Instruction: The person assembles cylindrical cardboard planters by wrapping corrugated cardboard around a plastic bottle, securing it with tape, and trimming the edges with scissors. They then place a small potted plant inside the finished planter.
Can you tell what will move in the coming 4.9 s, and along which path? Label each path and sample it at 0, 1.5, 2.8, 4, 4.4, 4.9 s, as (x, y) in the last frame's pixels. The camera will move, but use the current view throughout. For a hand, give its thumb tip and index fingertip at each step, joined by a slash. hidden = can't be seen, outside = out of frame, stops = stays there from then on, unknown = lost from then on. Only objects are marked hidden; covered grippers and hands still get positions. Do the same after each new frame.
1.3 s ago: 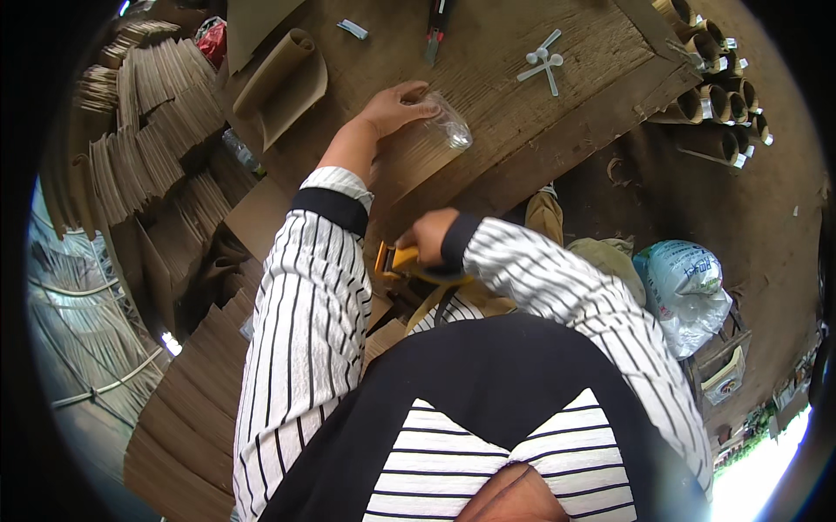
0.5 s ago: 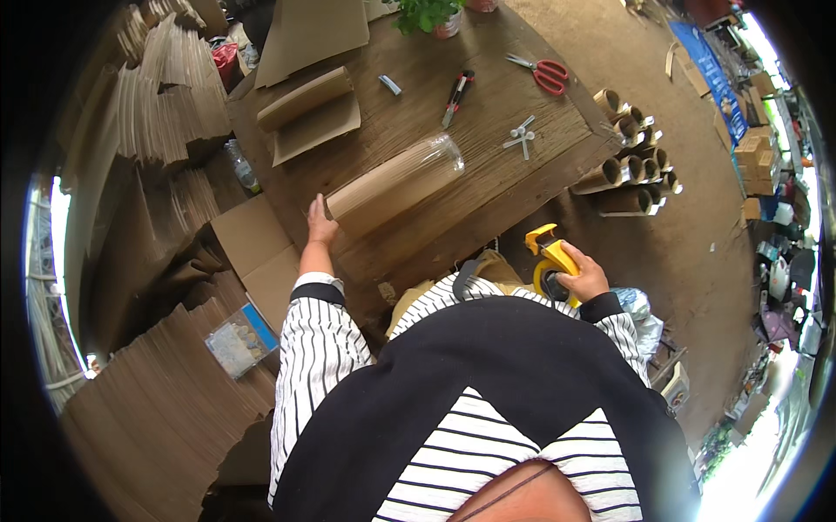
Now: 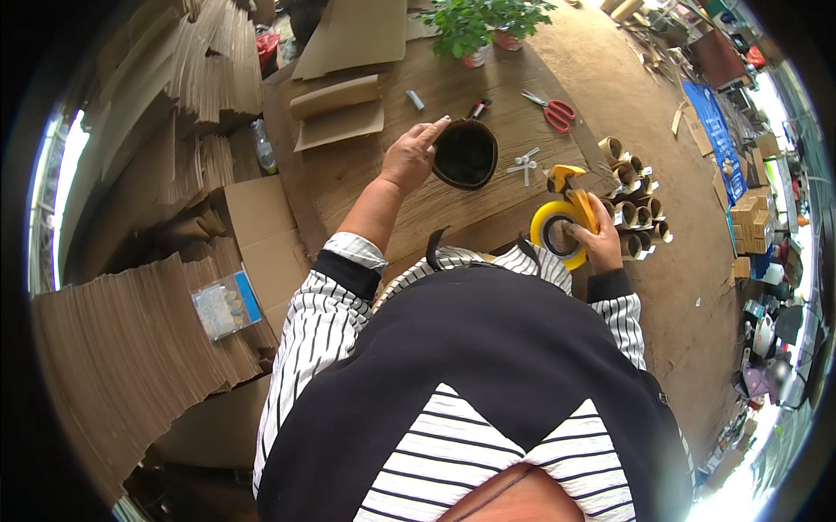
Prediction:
corrugated cardboard tube with taped end: (464, 154) (521, 211) (485, 225) (435, 224) (406, 232) (400, 228)
yellow tape dispenser: (566, 219) (589, 181) (559, 201) (501, 194) (468, 196) (458, 213)
left hand: (431, 150)/(446, 122) (515, 235)/(520, 223) (482, 251)/(483, 253) (395, 262)/(395, 231) (388, 279)/(381, 267) (365, 280)/(367, 247)
right hand: (573, 229)/(587, 194) (569, 218)/(578, 182) (548, 225)/(531, 198) (489, 211)/(464, 192) (468, 215)/(444, 197) (474, 232)/(451, 215)

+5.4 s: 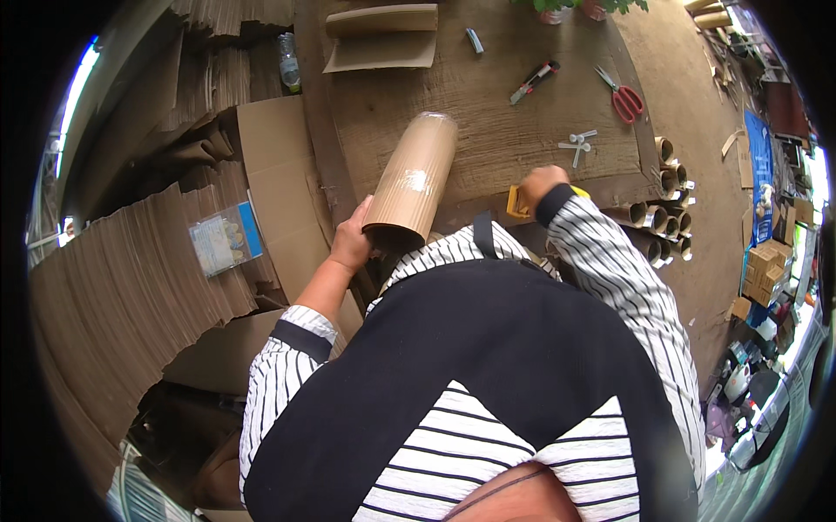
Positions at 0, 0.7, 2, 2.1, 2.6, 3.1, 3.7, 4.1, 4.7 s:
corrugated cardboard tube with taped end: (413, 180) (422, 148) (490, 130) (490, 130) (490, 130) (490, 130) (490, 130) (490, 130) (510, 137)
yellow tape dispenser: (525, 204) (584, 165) (627, 161) stops
folded white paper label: (474, 40) (474, 40) (474, 40) (474, 40) (466, 44) (554, 43) (541, 107) (500, 158) (573, 188)
left hand: (378, 218)/(372, 193) (375, 140)/(374, 145) (403, 115)/(407, 115) (395, 139)/(397, 135) (383, 251)/(381, 244) (513, 82)/(510, 40) (520, 119)/(521, 104) (507, 149)/(513, 143) (505, 137)/(503, 97)
right hand: (533, 200)/(532, 190) (583, 165)/(590, 165) (543, 130)/(547, 114) (511, 104)/(512, 92) (464, 60)/(472, 61) (553, 88)/(544, 89) (560, 131)/(571, 124) (534, 168)/(541, 174) (584, 183)/(593, 169)

